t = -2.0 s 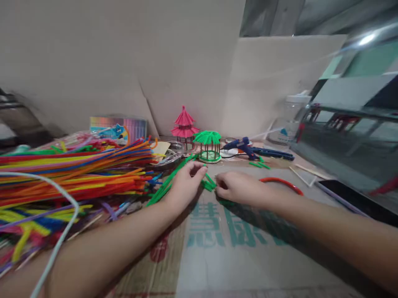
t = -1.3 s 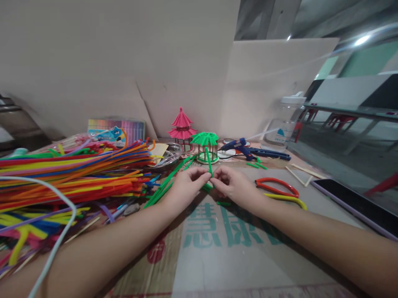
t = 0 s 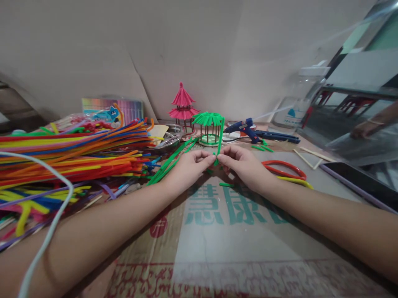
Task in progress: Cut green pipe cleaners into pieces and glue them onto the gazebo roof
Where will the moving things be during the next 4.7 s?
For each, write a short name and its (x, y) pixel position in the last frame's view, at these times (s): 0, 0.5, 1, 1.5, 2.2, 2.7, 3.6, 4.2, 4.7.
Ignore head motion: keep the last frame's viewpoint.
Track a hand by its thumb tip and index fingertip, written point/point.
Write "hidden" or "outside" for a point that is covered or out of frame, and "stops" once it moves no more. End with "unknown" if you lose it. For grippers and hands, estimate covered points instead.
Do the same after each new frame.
left hand: (219, 157)/(216, 163) (219, 158)/(214, 162) (220, 160)/(215, 155) (221, 160)/(220, 163) (219, 160)/(220, 166) (215, 164)/(217, 172) (219, 163)/(218, 171) (213, 163)/(217, 170) (221, 162)/(219, 168)
right hand: (216, 156)/(221, 158) (214, 158)/(219, 161) (214, 160)/(216, 164) (217, 154)/(221, 159) (215, 156)/(218, 160) (213, 156)/(216, 163) (215, 152)/(220, 162) (216, 152)/(223, 160) (216, 154)/(225, 162)

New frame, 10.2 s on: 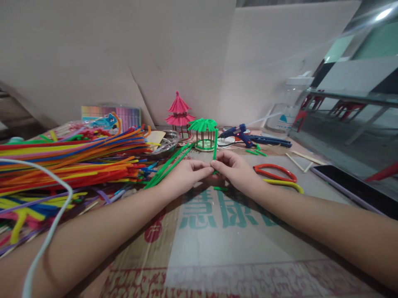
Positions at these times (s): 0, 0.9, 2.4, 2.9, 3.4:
red and yellow handled scissors: (272, 176) (272, 176) (263, 175) (280, 167) hidden
right hand: (210, 162)/(216, 166) (210, 163)/(217, 165) (262, 175)/(257, 170) (268, 174)/(261, 165) unknown

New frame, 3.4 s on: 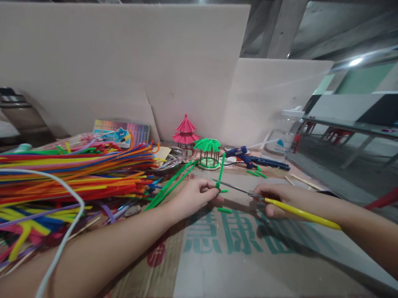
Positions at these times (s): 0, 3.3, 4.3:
red and yellow handled scissors: hidden (261, 207) (276, 202)
short green pipe cleaner piece: (217, 185) (209, 182) (211, 189)
left hand: (221, 191)/(219, 197) (212, 180)/(213, 177) (215, 182)/(215, 185)

